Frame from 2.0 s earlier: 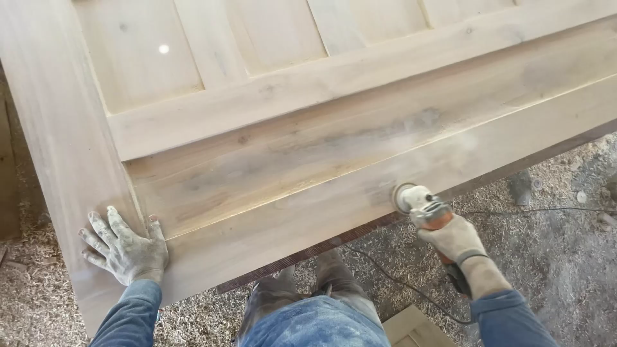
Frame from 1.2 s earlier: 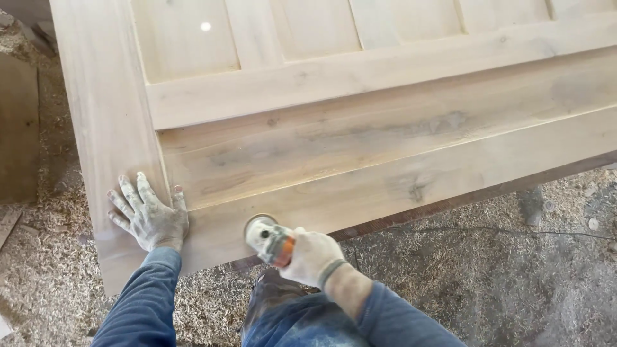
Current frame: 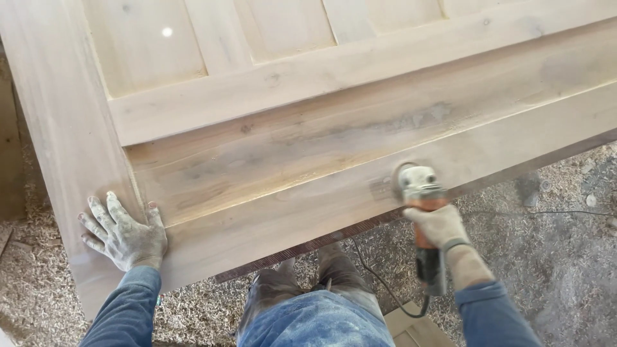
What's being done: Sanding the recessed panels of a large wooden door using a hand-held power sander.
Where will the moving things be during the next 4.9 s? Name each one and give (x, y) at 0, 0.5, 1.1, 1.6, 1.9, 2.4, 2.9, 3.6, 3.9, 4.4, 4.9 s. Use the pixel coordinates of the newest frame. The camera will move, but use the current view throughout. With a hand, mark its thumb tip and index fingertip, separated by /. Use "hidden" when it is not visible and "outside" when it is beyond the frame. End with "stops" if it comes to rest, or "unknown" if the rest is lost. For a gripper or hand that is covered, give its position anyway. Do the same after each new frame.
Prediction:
orange and grey corded power sander: (426, 212) (291, 240) (467, 199) (560, 165) (540, 158) (453, 194) (543, 175) (452, 197) (485, 204) (550, 187) (506, 192)
left hand: (152, 206)/(107, 195) (153, 207)/(106, 195) (349, 194)/(330, 163) (347, 186)/(328, 156) (347, 187)/(328, 156) (345, 185)/(327, 155) (346, 184)/(328, 154) (344, 182)/(327, 153) stops
right hand: (408, 214)/(423, 214) (293, 259)/(305, 237) (453, 212)/(466, 204) (547, 164)/(561, 169) (524, 161)/(536, 162) (450, 209)/(454, 195) (527, 186)/(541, 178) (448, 210)/(453, 197) (478, 215)/(486, 205) (536, 195)/(550, 195) (493, 201)/(497, 198)

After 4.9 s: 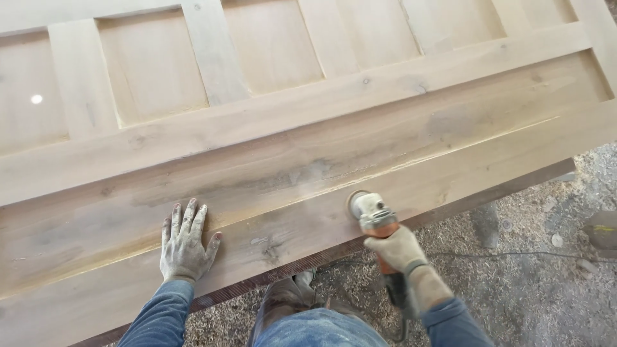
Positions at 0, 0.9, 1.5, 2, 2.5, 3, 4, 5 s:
orange and grey corded power sander: (385, 234) (404, 244) (466, 223) (394, 245) (303, 273) (404, 240) (306, 262) (410, 216)
left hand: (220, 233)/(204, 206) (218, 231)/(201, 205) (221, 230)/(204, 203) (222, 231)/(204, 203) (217, 231)/(199, 205) (219, 230)/(202, 205) (207, 226)/(200, 205) (284, 214)/(269, 186)
right hand: (370, 245)/(379, 239) (390, 262)/(405, 248) (451, 225)/(469, 229) (380, 256)/(391, 250) (305, 288)/(319, 269) (391, 254)/(403, 243) (291, 275)/(307, 265) (393, 226)/(409, 218)

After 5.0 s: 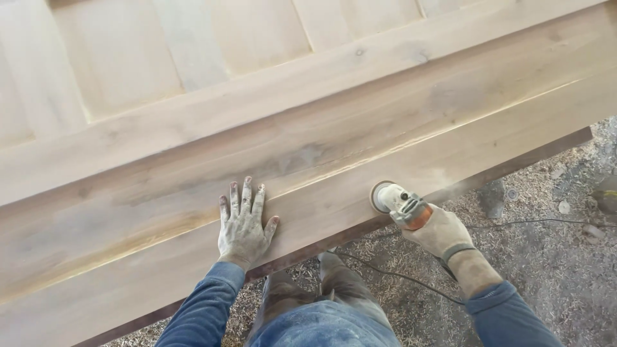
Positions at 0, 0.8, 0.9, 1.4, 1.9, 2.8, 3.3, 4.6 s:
orange and grey corded power sander: (417, 218) (469, 174) (431, 180) (323, 216) (205, 289) (467, 194) (572, 143) (521, 165)
left hand: (278, 216)/(260, 184) (282, 208)/(263, 176) (278, 207)/(260, 177) (168, 244)/(140, 227) (106, 279)/(70, 267) (332, 193)/(318, 164) (345, 186)/(329, 155) (351, 183)/(331, 157)
right hand: (398, 229)/(417, 219) (450, 177)/(468, 175) (415, 187)/(427, 183) (310, 232)/(325, 219) (216, 307)/(228, 278) (455, 202)/(467, 193) (557, 139)/(571, 143) (515, 181)/(521, 168)

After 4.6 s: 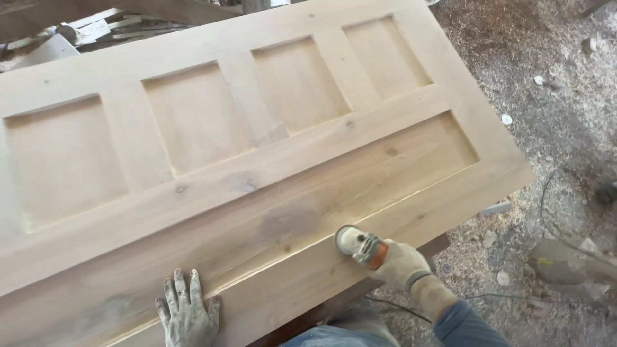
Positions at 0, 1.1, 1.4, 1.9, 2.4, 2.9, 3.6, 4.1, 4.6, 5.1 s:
orange and grey corded power sander: (377, 254) (518, 175) (473, 183) (439, 232) (525, 177) (501, 184) (513, 174) (534, 191) (533, 177) (506, 193)
left hand: (216, 295)/(191, 272) (332, 233)/(310, 210) (331, 232)/(310, 209) (327, 231)/(306, 212) (328, 231)/(305, 211) (327, 229)/(304, 209) (327, 223)/(305, 204) stops
right hand: (370, 274)/(380, 257) (505, 177)/(515, 175) (470, 196)/(474, 191) (449, 246)/(444, 228) (509, 186)/(522, 184) (490, 191)/(499, 188) (502, 184)/(507, 183) (522, 194)/(532, 197) (517, 177)/(529, 181) (497, 204)/(500, 201)

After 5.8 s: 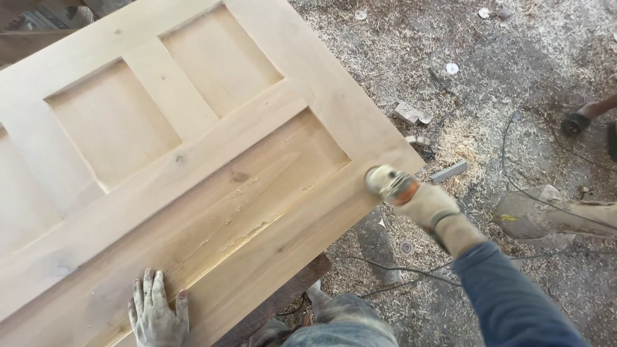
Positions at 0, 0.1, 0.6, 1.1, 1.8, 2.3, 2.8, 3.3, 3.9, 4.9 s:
orange and grey corded power sander: (407, 193) (422, 181) (416, 210) (428, 185) (339, 263) (430, 193) (381, 192) (316, 278) (412, 189) outside
left hand: (184, 289)/(156, 273) (183, 290)/(155, 273) (185, 289)/(158, 272) (184, 290)/(156, 274) (183, 287)/(157, 269) (185, 286)/(157, 270) (185, 291)/(157, 276) (184, 292)/(159, 275) (188, 292)/(161, 278) outside
right hand: (395, 212)/(408, 204) (406, 196)/(424, 191) (402, 220)/(416, 214) (412, 192)/(424, 188) (337, 283)/(344, 265) (414, 210)/(428, 205) (369, 209)/(382, 201) (315, 294)/(324, 277) (395, 192)/(416, 191) outside

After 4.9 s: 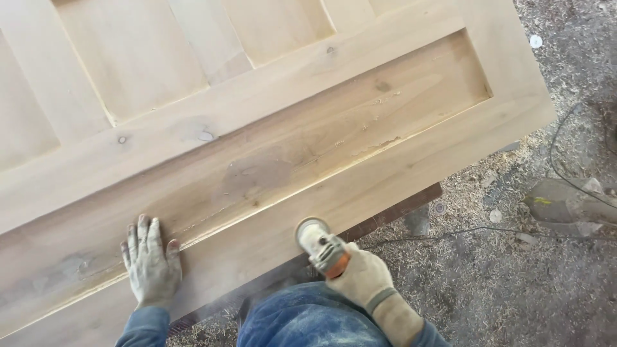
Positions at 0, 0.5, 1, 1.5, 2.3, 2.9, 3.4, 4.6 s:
orange and grey corded power sander: (336, 265) (426, 225) (502, 188) (441, 223) (346, 278) (433, 223) (305, 297) (409, 226)
left hand: (176, 239)/(156, 219) (186, 236)/(165, 217) (278, 239)/(243, 218) (488, 267)/(430, 229) (399, 288)/(353, 274) (464, 265)/(415, 232) (342, 322)/(298, 302) (455, 251)/(406, 233)
right hand: (332, 275)/(345, 257) (407, 235)/(421, 227) (483, 192)/(503, 191) (420, 227)/(431, 216) (340, 300)/(345, 272) (416, 226)/(419, 230) (289, 313)/(293, 288) (394, 240)/(400, 224)

